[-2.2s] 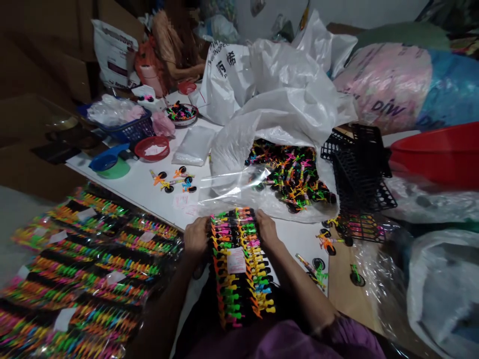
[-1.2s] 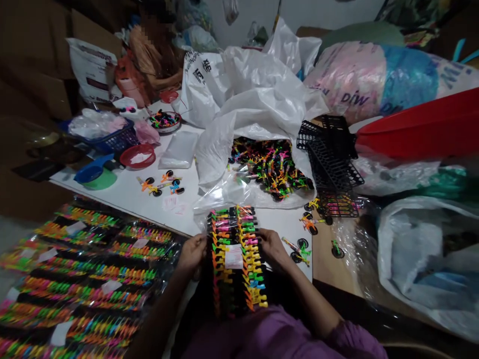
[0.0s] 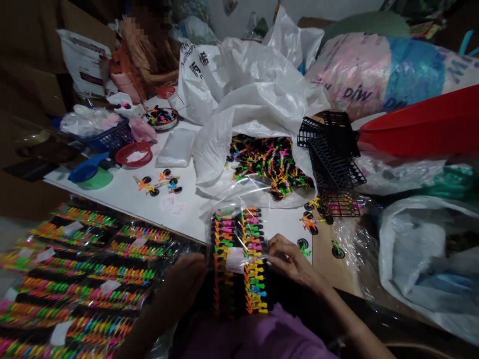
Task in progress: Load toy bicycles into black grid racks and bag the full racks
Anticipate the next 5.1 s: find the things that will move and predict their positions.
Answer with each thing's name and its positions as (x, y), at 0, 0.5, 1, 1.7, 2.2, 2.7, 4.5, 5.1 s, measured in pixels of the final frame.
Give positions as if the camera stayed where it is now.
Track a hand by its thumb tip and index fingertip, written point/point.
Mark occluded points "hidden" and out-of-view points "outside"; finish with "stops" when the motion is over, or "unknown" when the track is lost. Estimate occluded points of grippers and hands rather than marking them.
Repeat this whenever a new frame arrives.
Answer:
black rack full of toy bicycles: (239, 261) (248, 262) (232, 271) (218, 212) (217, 214) (220, 214) outside hidden
clear plastic bag: (239, 249) (244, 267) (232, 234) (215, 232) (216, 233) (220, 232) (3, 261) hidden
right hand: (269, 258)/(270, 261) (280, 282)/(287, 287) (314, 170)/(313, 180) (244, 243)/(246, 247) (245, 260)/(235, 243) (247, 280)/(232, 269) (201, 241)/(198, 233) (201, 240)/(194, 239)

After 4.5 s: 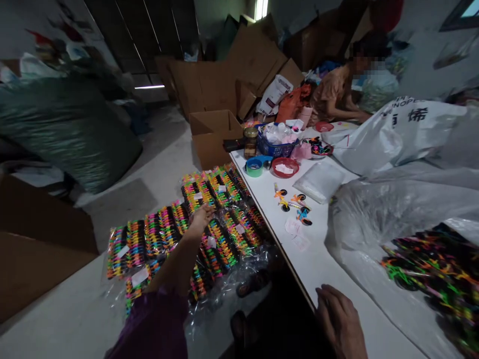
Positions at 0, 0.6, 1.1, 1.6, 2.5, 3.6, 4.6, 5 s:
black grid rack: outside outside outside hidden (360, 337) (360, 337) outside outside
pink and blue toy bicycle: hidden hidden hidden hidden hidden hidden (412, 353) (370, 311)
right hand: (321, 306)/(319, 292) (330, 311)/(323, 300) outside unknown

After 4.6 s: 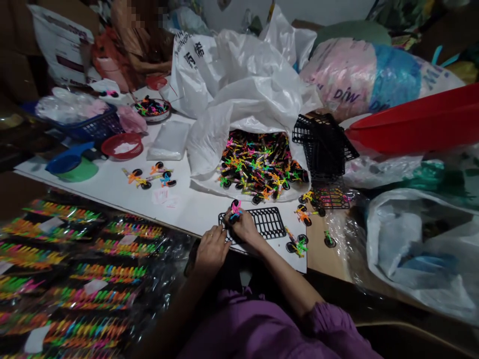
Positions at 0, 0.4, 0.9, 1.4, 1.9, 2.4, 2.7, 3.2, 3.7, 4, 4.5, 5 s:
black grid rack: (253, 224) (252, 219) (249, 220) (253, 219) (250, 215) (250, 226) (248, 226) (250, 228) (256, 230) (256, 232) (257, 232) (258, 229)
pink and blue toy bicycle: (235, 210) (218, 208) (223, 207) stops
green and yellow toy bicycle: (297, 243) (297, 243) (302, 244) (243, 218) (219, 222) (217, 229) (217, 228) (218, 233) (221, 236) stops
green and yellow toy bicycle: hidden hidden hidden hidden hidden (243, 178) (246, 200) (236, 197) (244, 209) (234, 208) (231, 209) (230, 205)
left hand: (230, 239)/(228, 230) (230, 238)/(226, 229) (227, 235)/(224, 226) (226, 232)/(225, 220) (219, 231)/(225, 224) (219, 237)/(221, 226) (220, 237)/(221, 226) (224, 239)/(221, 234) (228, 237)/(226, 234) (227, 235)/(226, 233) (222, 216)/(223, 202) (237, 212)/(235, 216)
right hand: (229, 214)/(226, 211) (221, 215)/(220, 215) (300, 234)/(295, 237) (229, 224)/(228, 224) (227, 230)/(223, 226) (246, 182)/(243, 183) (251, 211)/(247, 208) (241, 206)/(243, 208) (235, 212)/(234, 211) (236, 217)/(232, 215) stops

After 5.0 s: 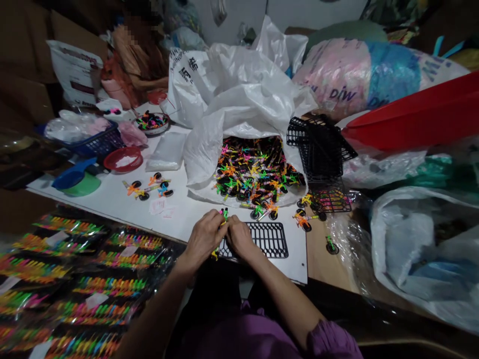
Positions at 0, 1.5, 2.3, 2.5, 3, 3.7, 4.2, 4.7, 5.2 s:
black grid rack: (253, 240) (246, 238) (246, 241) (244, 247) (250, 243) (258, 249) (255, 246) (257, 244) (252, 253)
green and yellow toy bicycle: (258, 211) (232, 234) (224, 254) stops
pink toy bicycle: hidden hidden hidden hidden (251, 188) (250, 232) (251, 230) (236, 221) (235, 229)
left hand: (227, 224)/(226, 228) (218, 221)/(220, 220) (217, 260)/(223, 258) (215, 262)/(222, 259) (216, 267)/(227, 259) (229, 274)/(231, 260) (226, 265)/(233, 259) (233, 239)/(231, 223) (236, 240)/(239, 234)
right hand: (226, 230)/(223, 228) (223, 240)/(224, 237) (229, 232)/(226, 229) (238, 191)/(235, 190) (251, 204)/(246, 200) (258, 239)/(259, 238) (242, 239)/(245, 238) (238, 235)/(232, 228) (255, 212)/(251, 208)

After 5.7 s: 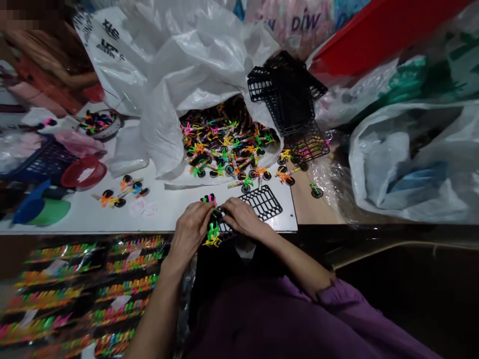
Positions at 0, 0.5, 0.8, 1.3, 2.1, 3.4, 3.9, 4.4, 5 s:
black grid rack: (245, 211) (248, 210) (247, 209) (245, 211) (245, 225) (239, 206) (238, 201) stops
pink toy bicycle: (213, 202) (213, 203) (212, 202) (212, 203) (215, 209) (208, 189) (208, 188) (207, 194) (207, 194)
green and yellow toy bicycle: (245, 183) (245, 183) (245, 183) (245, 183) (227, 186) (235, 188) (220, 221) (216, 222) (208, 216)
left hand: (213, 212)/(217, 203) (212, 213)/(217, 203) (210, 213)/(216, 203) (210, 214)/(217, 206) (218, 222)/(222, 217) (212, 199)/(214, 197) (206, 200)/(208, 193) (217, 228)/(220, 218) (215, 228)/(220, 223)
right hand: (222, 218)/(219, 210) (217, 220)/(216, 206) (222, 217)/(221, 210) (220, 241)/(220, 236) (227, 203)/(233, 196) (236, 199)/(235, 197) (230, 225)/(223, 226) (229, 222)/(223, 222) (225, 222)/(224, 222)

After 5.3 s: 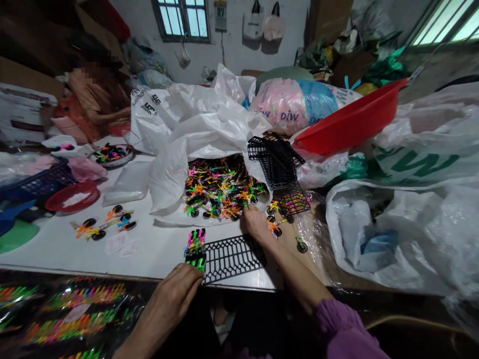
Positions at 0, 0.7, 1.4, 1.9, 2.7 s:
black grid rack: (227, 258) (228, 258) (229, 256) (231, 251) (217, 255)
pink toy bicycle: (203, 237) (203, 233) (203, 232) (202, 231) (190, 235)
orange toy bicycle: (244, 204) (225, 233) (208, 232) (208, 229) (194, 233)
left hand: (200, 280)/(206, 278) (201, 242)/(206, 235) (210, 243)/(213, 239) (210, 244)/(212, 242) (195, 245)/(198, 243)
right hand: (252, 213)/(248, 212) (212, 245)/(211, 245) (208, 247)/(208, 246) (207, 251)/(207, 248) (227, 209)/(225, 208)

